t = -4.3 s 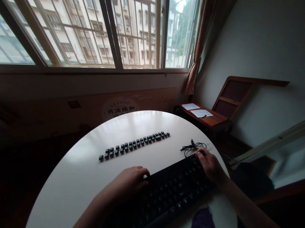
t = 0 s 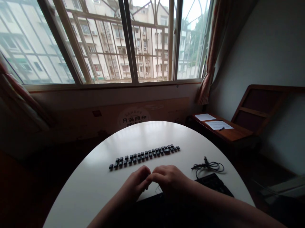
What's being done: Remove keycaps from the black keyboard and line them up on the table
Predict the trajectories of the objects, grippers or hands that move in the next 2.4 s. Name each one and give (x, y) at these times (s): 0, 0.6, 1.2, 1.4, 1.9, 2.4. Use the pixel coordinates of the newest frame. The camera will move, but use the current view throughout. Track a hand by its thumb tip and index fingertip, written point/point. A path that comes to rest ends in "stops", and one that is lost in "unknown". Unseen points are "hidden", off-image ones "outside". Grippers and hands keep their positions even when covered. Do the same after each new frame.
black keycap: (151, 175) (149, 176) (183, 143) (181, 146) stops
left hand: (155, 177)/(150, 180) (155, 181)/(153, 181) (151, 191)/(153, 193) stops
right hand: (158, 182)/(149, 183) (154, 182)/(150, 179) (184, 144)/(183, 143) (183, 149)/(182, 147) (183, 149)/(180, 147) (183, 149)/(179, 143)

